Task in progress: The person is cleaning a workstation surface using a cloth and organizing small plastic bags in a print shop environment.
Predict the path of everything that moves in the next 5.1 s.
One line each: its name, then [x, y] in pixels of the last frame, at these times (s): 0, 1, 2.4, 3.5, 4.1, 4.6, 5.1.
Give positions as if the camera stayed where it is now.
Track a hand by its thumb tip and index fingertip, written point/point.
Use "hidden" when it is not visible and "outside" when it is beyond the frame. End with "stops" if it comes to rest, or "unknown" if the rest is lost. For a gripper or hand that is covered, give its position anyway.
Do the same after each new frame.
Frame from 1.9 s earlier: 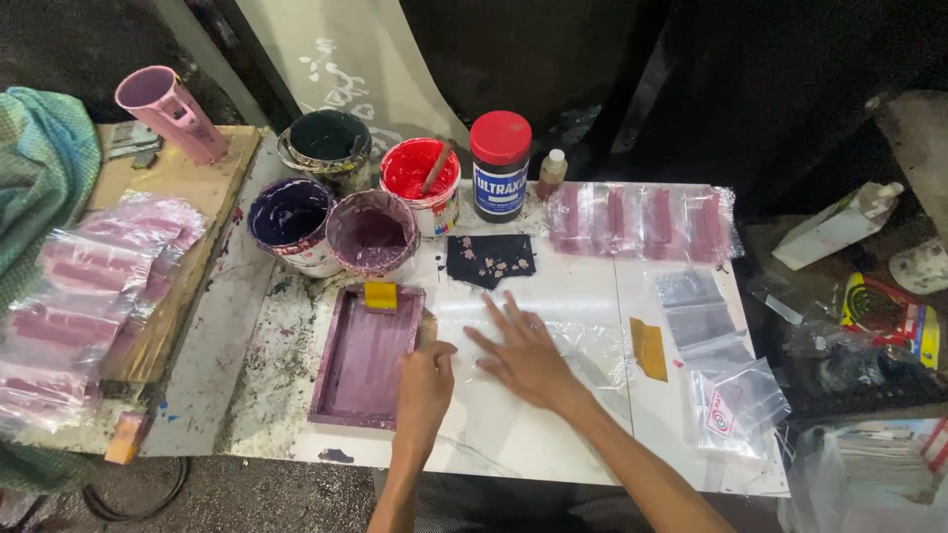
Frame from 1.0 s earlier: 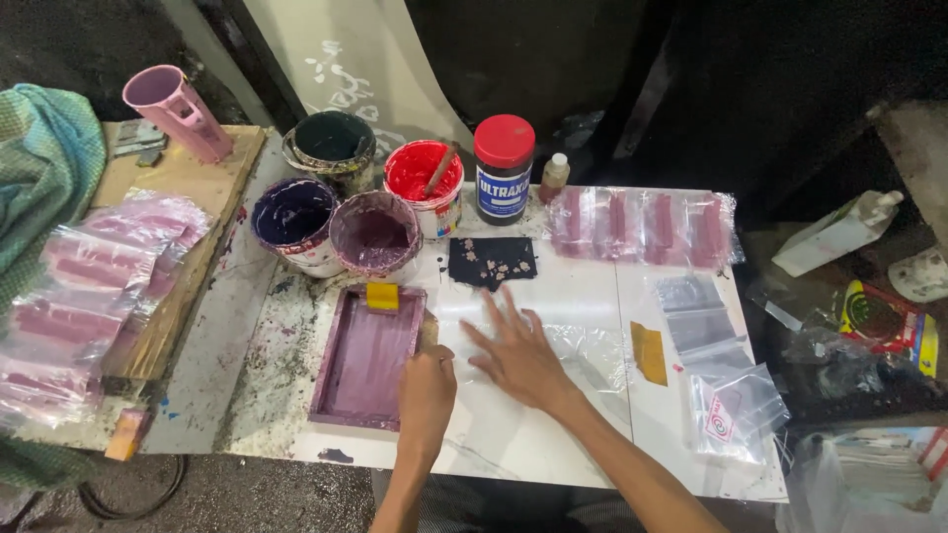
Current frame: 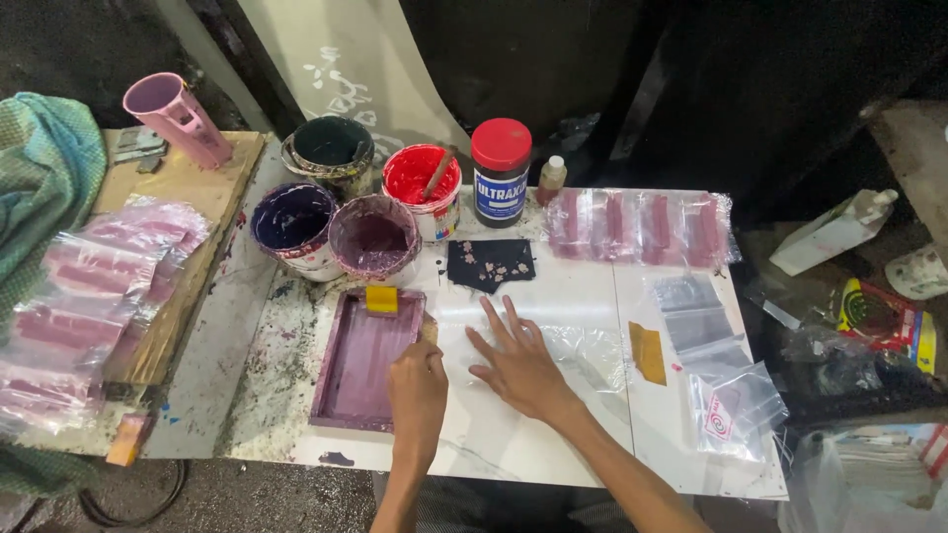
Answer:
left hand: [426, 362]/[441, 360] [440, 362]/[456, 349] [444, 362]/[462, 351] [548, 419]/[539, 368] [551, 403]/[526, 348] [568, 399]/[549, 352] [570, 388]/[549, 339]
right hand: [470, 368]/[465, 331] [484, 404]/[470, 362] [484, 423]/[465, 398] [555, 336]/[550, 307] [574, 329]/[565, 315] [583, 326]/[575, 311] [585, 327]/[575, 313]

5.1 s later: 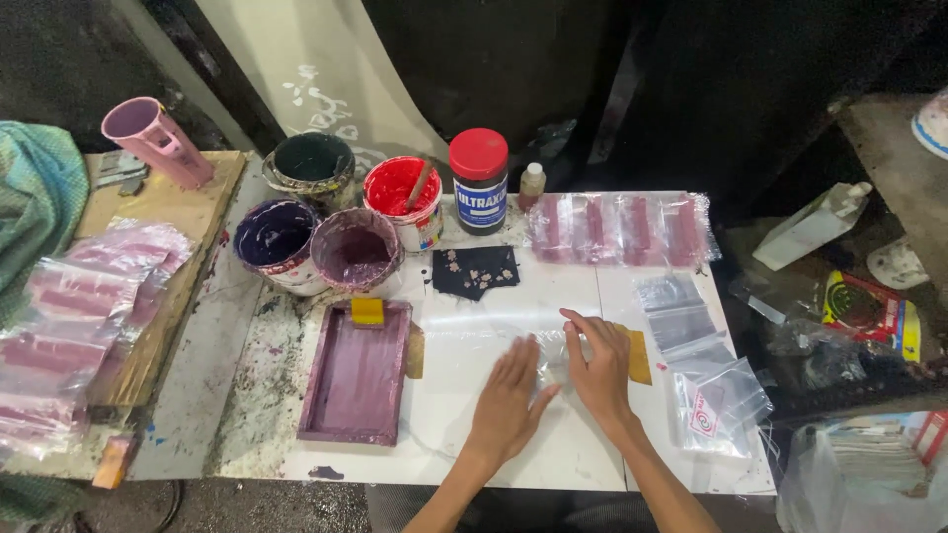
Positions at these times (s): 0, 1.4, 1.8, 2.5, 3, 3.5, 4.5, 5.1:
left hand: [557, 389]/[536, 342] [526, 406]/[496, 363] [498, 398]/[445, 365] [570, 401]/[531, 355] [562, 398]/[531, 356] [563, 397]/[533, 355] [591, 379]/[549, 335] [581, 390]/[553, 344]
right hand: [570, 328]/[559, 314] [556, 336]/[549, 319] [559, 336]/[550, 321] [590, 323]/[579, 309] [604, 342]/[613, 328] [607, 336]/[606, 330] [620, 329]/[622, 311] [618, 328]/[619, 313]

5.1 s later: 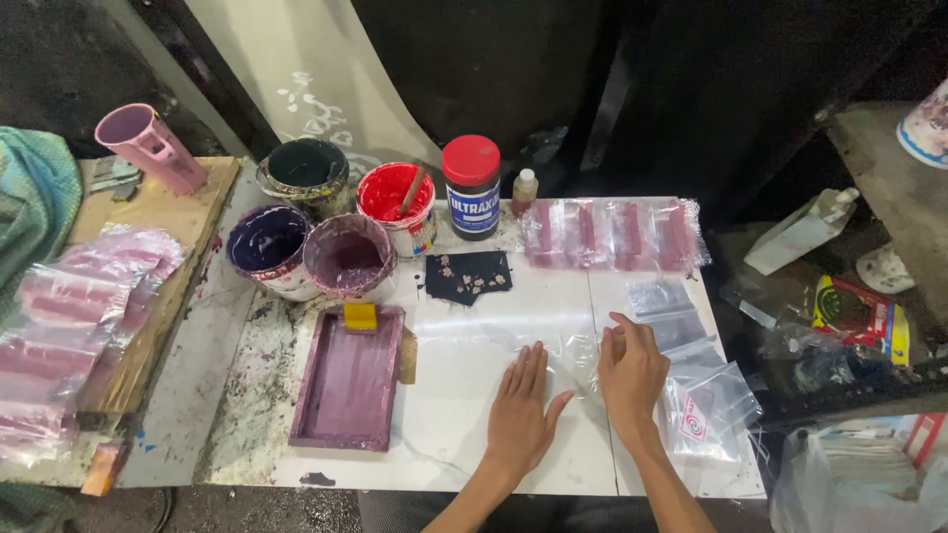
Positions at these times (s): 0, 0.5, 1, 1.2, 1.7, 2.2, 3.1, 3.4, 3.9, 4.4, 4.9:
left hand: [571, 396]/[543, 349] [569, 401]/[545, 353] [580, 446]/[570, 391] [563, 421]/[540, 368] [560, 426]/[545, 379] [552, 416]/[529, 387] [519, 406]/[522, 394] [491, 396]/[490, 416] [476, 370]/[486, 394] [481, 364]/[493, 379] [521, 378]/[516, 349]
right hand: [607, 333]/[608, 318] [603, 333]/[604, 316] [602, 333]/[602, 318] [602, 334]/[602, 319] [600, 335]/[599, 319] [598, 335]/[595, 321] [551, 363]/[540, 340] [518, 427]/[502, 376] [493, 448]/[478, 425] [510, 419]/[491, 384] [561, 369]/[556, 347]

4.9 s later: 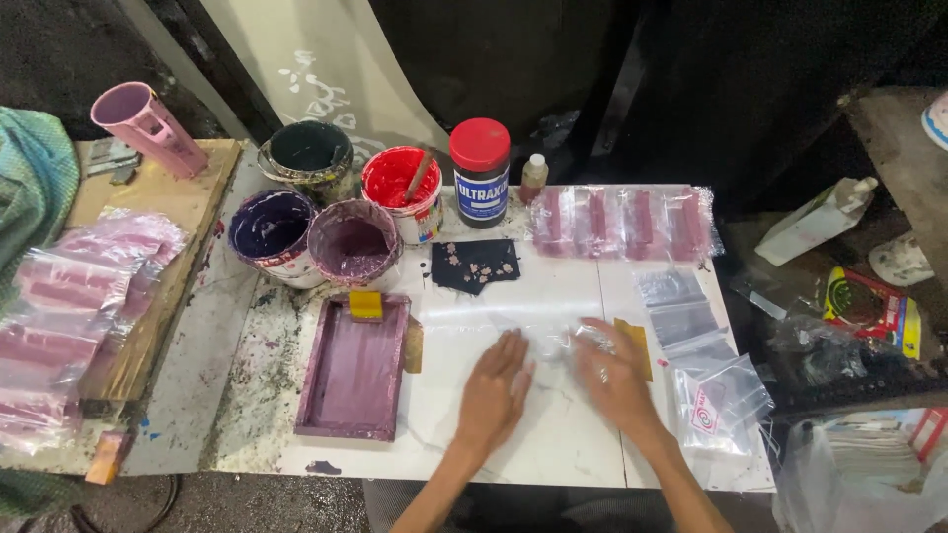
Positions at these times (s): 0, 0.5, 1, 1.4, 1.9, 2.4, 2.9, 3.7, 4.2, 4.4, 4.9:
left hand: [531, 369]/[525, 338] [584, 391]/[564, 344] [590, 387]/[570, 345] [578, 365]/[559, 327] [577, 391]/[560, 350] [570, 390]/[552, 356] [575, 385]/[564, 352] [587, 381]/[574, 347] [589, 385]/[574, 348] [596, 402]/[579, 361] [607, 426]/[586, 376]
right hand: [571, 359]/[567, 337] [619, 330]/[612, 311] [607, 337]/[612, 318] [606, 337]/[609, 323] [607, 332]/[609, 326] [612, 334]/[612, 332] [608, 334]/[610, 321] stops

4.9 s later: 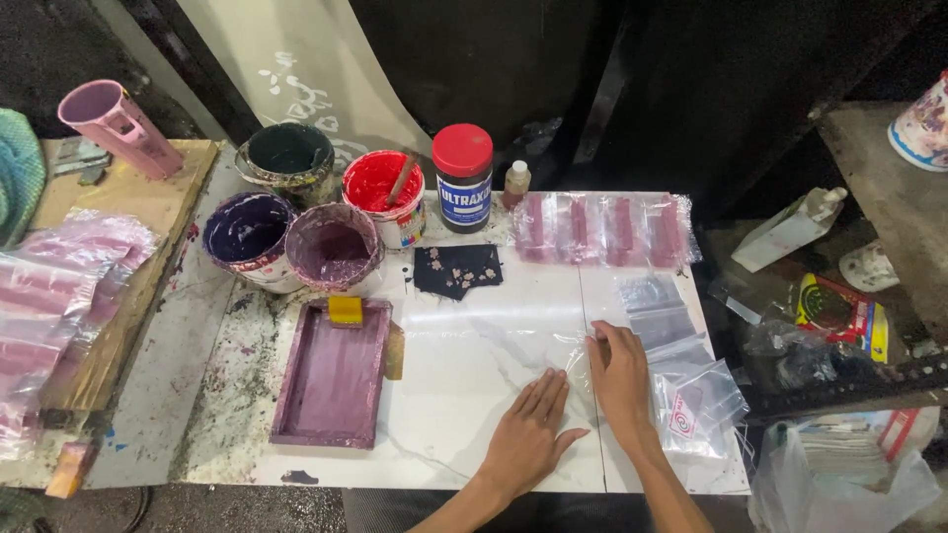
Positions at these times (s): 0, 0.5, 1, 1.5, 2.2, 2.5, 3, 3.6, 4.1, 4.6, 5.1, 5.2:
left hand: [587, 433]/[566, 383] [582, 421]/[566, 380] [584, 413]/[569, 377] [587, 409]/[574, 375] [589, 383]/[575, 340] [597, 405]/[583, 355] [597, 443]/[590, 387] [593, 454]/[587, 397] [597, 424]/[588, 387] [588, 390]/[574, 353] [582, 372]/[574, 342] [588, 364]/[581, 334]
right hand: [590, 341]/[592, 327] [587, 341]/[583, 320] [588, 339]/[588, 323] [600, 354]/[598, 331] [601, 335]/[601, 322] [615, 329]/[609, 319] [616, 330]/[608, 321] [614, 329]/[603, 318] [615, 327]/[600, 316] [619, 327]/[604, 315] stops

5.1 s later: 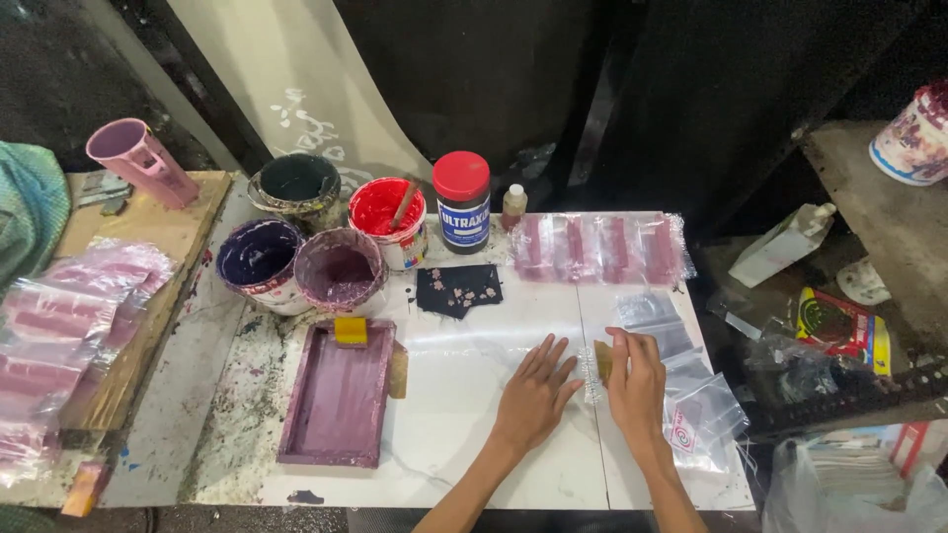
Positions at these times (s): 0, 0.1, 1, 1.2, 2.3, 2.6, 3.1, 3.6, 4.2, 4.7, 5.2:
left hand: [581, 385]/[573, 357] [587, 377]/[580, 348] [594, 407]/[589, 377] [590, 383]/[583, 353] [563, 377]/[556, 353] [565, 397]/[559, 366] [578, 426]/[579, 388] [513, 378]/[517, 343] [496, 390]/[509, 350] [512, 394]/[527, 360] [520, 413]/[536, 406]
right hand: [621, 341]/[607, 330] [620, 341]/[605, 329] [621, 342]/[607, 331] [626, 342]/[610, 332] [617, 341]/[602, 334] [615, 343]/[601, 332] [605, 349]/[591, 331] [534, 425]/[524, 380] [538, 381]/[534, 342] [543, 373]/[539, 334] [540, 403]/[532, 361]

